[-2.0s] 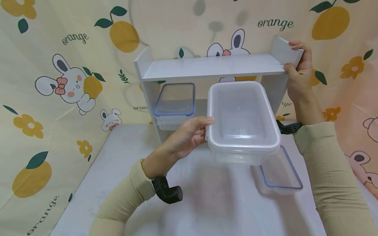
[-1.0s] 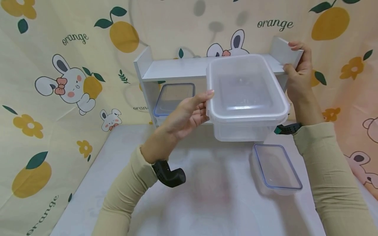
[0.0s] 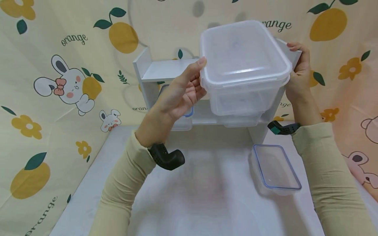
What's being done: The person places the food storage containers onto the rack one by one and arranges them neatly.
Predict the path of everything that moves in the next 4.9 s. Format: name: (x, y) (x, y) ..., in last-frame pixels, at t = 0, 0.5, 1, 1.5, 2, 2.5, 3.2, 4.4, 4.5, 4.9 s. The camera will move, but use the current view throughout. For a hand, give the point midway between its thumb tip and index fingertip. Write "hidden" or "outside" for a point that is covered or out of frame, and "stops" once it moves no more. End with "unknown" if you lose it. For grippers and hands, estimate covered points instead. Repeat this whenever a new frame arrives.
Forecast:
clear container with white lid: (244, 67) (237, 55) (227, 51) (220, 53) (221, 58) (217, 55) (217, 54) (254, 51) (256, 51) (257, 51)
left hand: (208, 64) (203, 52) (198, 47) (194, 49) (197, 50) (195, 52) (202, 54) (239, 51) stops

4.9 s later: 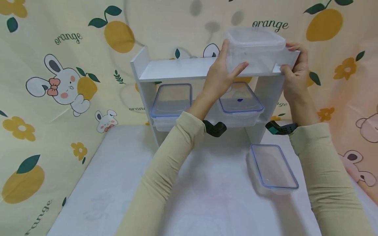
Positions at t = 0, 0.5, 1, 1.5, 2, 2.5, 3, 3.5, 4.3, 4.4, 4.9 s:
left hand: (240, 51) (237, 60) (239, 74) (246, 103) (249, 123) (251, 136) (253, 144) (251, 149) (254, 162) (255, 164) (260, 168)

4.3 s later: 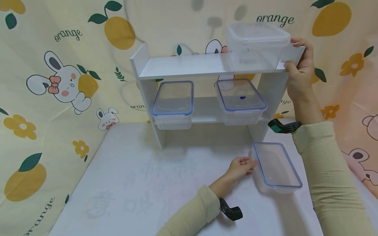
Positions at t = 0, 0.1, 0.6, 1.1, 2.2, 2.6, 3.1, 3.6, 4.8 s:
clear container with blue-rimmed lid: (276, 167) (276, 167) (276, 167) (276, 167) (262, 169) (258, 171) (252, 174) (248, 177) (238, 177)
left hand: (257, 161) (258, 162) (263, 167) (265, 171) (252, 172) (248, 174) (239, 178) (235, 181) (225, 179)

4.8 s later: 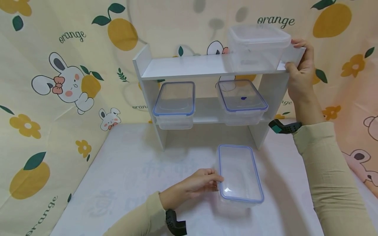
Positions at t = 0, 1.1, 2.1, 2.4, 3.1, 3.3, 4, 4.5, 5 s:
clear container with blue-rimmed lid: (239, 176) (231, 166) (226, 168) (223, 167) (216, 156) (214, 155) (214, 147) (213, 139) (210, 134)
left hand: (226, 179) (219, 165) (212, 166) (209, 163) (201, 153) (200, 152) (198, 143) (196, 136) (194, 127)

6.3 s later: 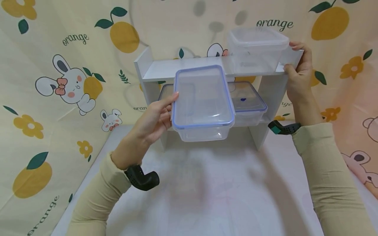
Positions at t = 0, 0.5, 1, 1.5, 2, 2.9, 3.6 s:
clear container with blue-rimmed lid: (203, 104) (199, 93) (198, 83) (194, 73) (191, 62) (190, 56) (190, 56)
left hand: (183, 93) (178, 83) (176, 73) (173, 65) (172, 54) (173, 48) (173, 47)

